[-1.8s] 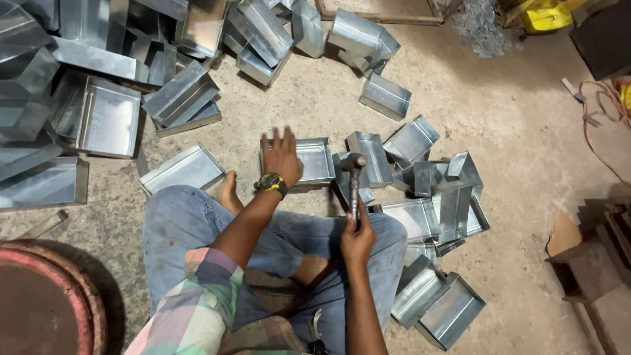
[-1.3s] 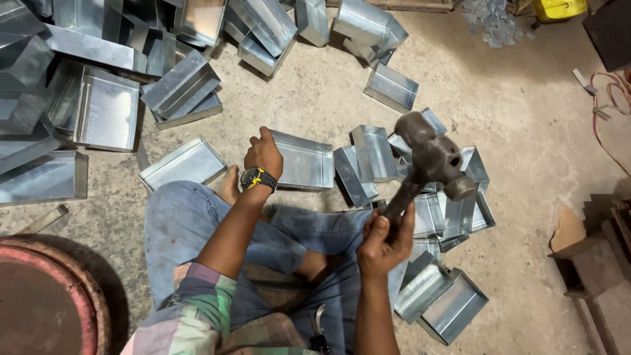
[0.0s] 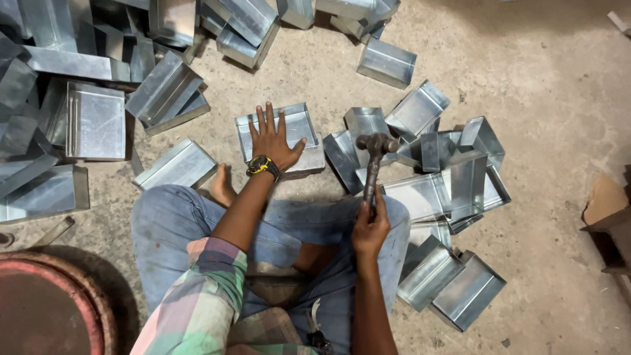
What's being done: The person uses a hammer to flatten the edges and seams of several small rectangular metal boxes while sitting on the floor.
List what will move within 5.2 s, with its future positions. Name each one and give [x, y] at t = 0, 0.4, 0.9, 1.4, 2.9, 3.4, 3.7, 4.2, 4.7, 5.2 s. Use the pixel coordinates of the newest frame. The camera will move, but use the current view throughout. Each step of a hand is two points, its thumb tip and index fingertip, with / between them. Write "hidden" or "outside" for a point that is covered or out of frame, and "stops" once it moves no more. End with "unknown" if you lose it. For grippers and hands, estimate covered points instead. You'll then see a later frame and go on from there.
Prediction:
ball-peen hammer: [374, 166] [394, 149] [351, 151] [360, 150] [376, 151] [355, 153] [374, 157] [355, 159] [280, 165] [351, 166]
rectangular sheet-metal box: [277, 132] [290, 133] [290, 130] [288, 155] [282, 150] [286, 155] [287, 153] [289, 154] [296, 147] [279, 134]
left hand: [306, 144]/[284, 111] [308, 145]/[300, 127] [308, 145]/[303, 127] [263, 149]/[248, 120] [245, 157]/[243, 131] [246, 157]/[246, 134] [247, 159]/[245, 136] [251, 162]/[246, 141] [262, 164]/[252, 148] [259, 134]/[245, 125]
right hand: [364, 202]/[377, 186] [367, 197]/[389, 176] [347, 196]/[360, 178] [352, 198]/[368, 177] [365, 198]/[381, 177] [350, 195]/[359, 167] [365, 210]/[381, 184] [350, 206]/[365, 183] [293, 202]/[292, 176] [351, 210]/[368, 184]

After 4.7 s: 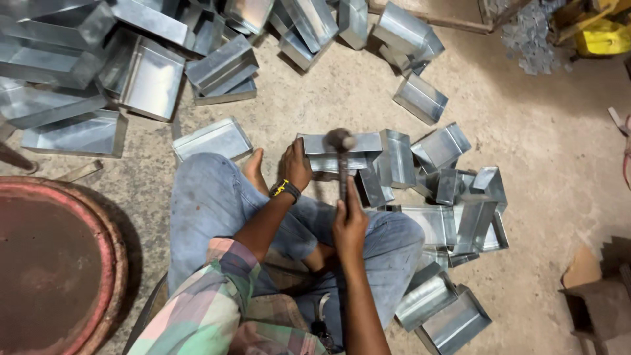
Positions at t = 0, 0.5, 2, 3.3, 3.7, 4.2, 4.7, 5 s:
ball-peen hammer: [342, 163] [400, 183] [342, 160] [393, 167] [486, 172] [430, 161] [439, 158] [346, 144]
rectangular sheet-metal box: [340, 151] [339, 134] [338, 151] [341, 149] [340, 153] [343, 142] [350, 159] [351, 157]
left hand: [303, 156]/[300, 138] [321, 128]/[311, 116] [300, 157]/[293, 136] [306, 147]/[307, 126] [343, 138]/[343, 134] [344, 133]/[346, 127] [310, 166]/[312, 144] [311, 164]/[308, 141]
right hand: [341, 201]/[352, 176] [388, 224]/[411, 205] [342, 191]/[353, 176] [378, 209]/[389, 195] [451, 199]/[494, 177] [413, 185]/[430, 164] [418, 189]/[448, 160] [340, 160]/[347, 141]

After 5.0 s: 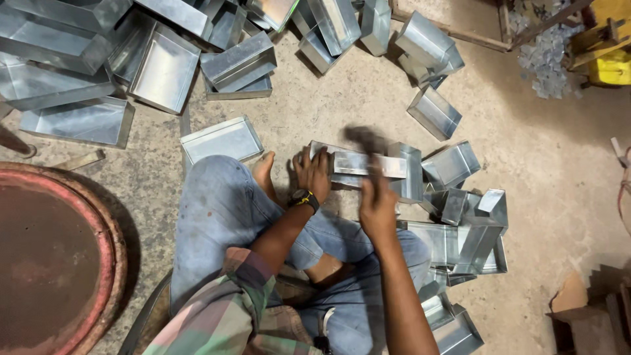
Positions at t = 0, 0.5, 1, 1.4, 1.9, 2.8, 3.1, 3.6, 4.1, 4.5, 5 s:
ball-peen hammer: [372, 160] [350, 171] [417, 183] [426, 187] [421, 188] [429, 172] [405, 178] [405, 182] [399, 205] [422, 209] [474, 193]
rectangular sheet-metal box: [367, 168] [367, 171] [373, 166] [385, 169] [381, 170] [376, 171] [375, 167] [377, 164] [365, 171] [365, 167] [387, 176]
left hand: [325, 171]/[325, 148] [328, 166]/[326, 151] [340, 153]/[347, 143] [367, 149]/[367, 146] [343, 169]/[345, 150] [344, 173]/[341, 157] [346, 174]/[342, 158] [346, 169]/[342, 149] [336, 162]/[343, 140] [347, 156]/[353, 147] [364, 162]/[367, 156]
right hand: [363, 176]/[373, 157] [354, 187]/[364, 164] [406, 200]/[430, 176] [416, 206]/[436, 184] [411, 213]/[430, 190] [414, 193]/[434, 167] [395, 202]/[414, 177] [397, 202]/[417, 183] [389, 223]/[405, 207] [411, 229]/[431, 211] [445, 204]/[461, 184]

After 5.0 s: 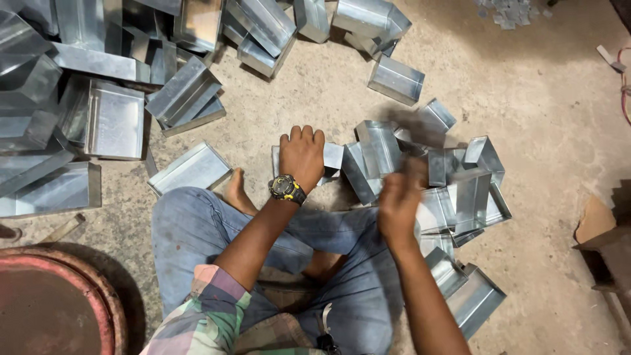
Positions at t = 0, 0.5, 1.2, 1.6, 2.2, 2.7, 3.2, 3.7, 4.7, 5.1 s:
ball-peen hammer: [414, 150] [389, 155] [363, 157] [327, 162] [378, 190] [369, 198] [382, 208] [401, 210] [404, 162] [363, 171]
rectangular sheet-metal box: [317, 160] [315, 161] [319, 155] [318, 155] [287, 151] [143, 70] [94, 107] stops
rectangular sheet-metal box: [360, 175] [360, 175] [360, 175] [360, 175] [360, 175] [360, 175] [360, 175] [371, 176] [303, 138] [300, 139]
left hand: [314, 150]/[315, 144] [312, 148]/[313, 140] [293, 167]/[288, 148] [298, 170]/[288, 153] [272, 153]/[270, 159] [132, 88]/[124, 105] [336, 167]/[344, 157] [369, 167]/[368, 158] [312, 137]/[297, 110] [308, 142]/[296, 112]
right hand: [391, 169]/[400, 145] [381, 172]/[393, 149] [359, 185]/[372, 157] [333, 187]/[341, 159] [371, 200]/[381, 188] [364, 207]/[373, 192] [373, 215]/[382, 203] [387, 216]/[401, 208] [383, 198]/[406, 176] [356, 196]/[367, 179]

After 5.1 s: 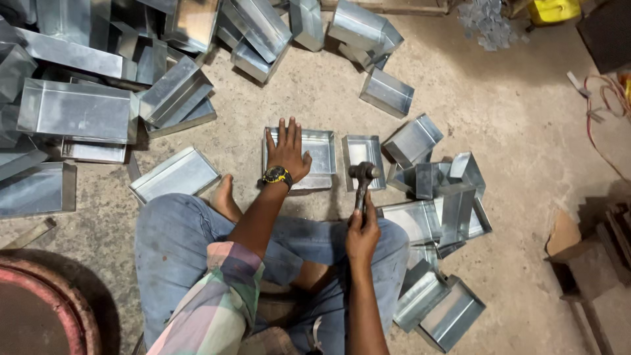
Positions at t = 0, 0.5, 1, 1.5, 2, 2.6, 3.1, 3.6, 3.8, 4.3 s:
ball-peen hammer: [362, 187] [385, 182] [363, 189] [377, 186] [361, 179] [359, 182] [361, 187] [474, 192] [369, 171] [354, 183]
rectangular sheet-metal box: [300, 153] [300, 183] [305, 180] [301, 155] [299, 152] [299, 191] [305, 174] stops
left hand: [306, 155]/[296, 124] [303, 197]/[292, 153] [284, 156]/[287, 143] [309, 167]/[291, 127] [307, 164]/[290, 123] [307, 205]/[295, 162] [292, 149]/[295, 150] [306, 180]/[302, 159] [304, 175]/[301, 157] [300, 172]/[298, 159]
right hand: [355, 213]/[365, 196] [366, 212]/[383, 193] [359, 213]/[369, 197] [367, 216]/[382, 196] [354, 204]/[365, 185] [351, 209]/[364, 189] [358, 211]/[369, 192] [432, 230]/[456, 214] [363, 196]/[371, 175] [353, 207]/[365, 184]

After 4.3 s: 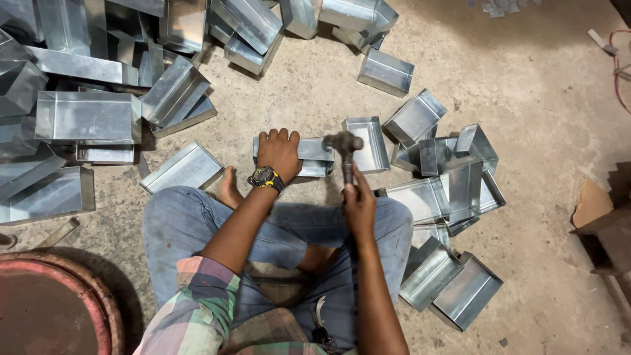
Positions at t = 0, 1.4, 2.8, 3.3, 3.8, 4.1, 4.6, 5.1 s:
ball-peen hammer: [346, 160] [301, 162] [360, 156] [335, 159] [379, 165] [421, 162] [366, 169] [375, 159]
rectangular sheet-metal box: [295, 156] [315, 152] [299, 147] [291, 180] [287, 157] [288, 158] [290, 158] [318, 142]
left hand: [295, 156]/[292, 143] [282, 169]/[270, 150] [272, 154]/[271, 138] [271, 168]/[270, 180] [288, 154]/[293, 143] [294, 159]/[293, 144] [291, 155]/[291, 144] [293, 163]/[287, 145]
right hand: [347, 184]/[357, 160] [312, 185]/[321, 158] [361, 184]/[371, 157] [333, 185]/[338, 162] [373, 192]/[387, 170] [399, 202]/[426, 179] [357, 202]/[369, 180] [366, 197]/[384, 170]

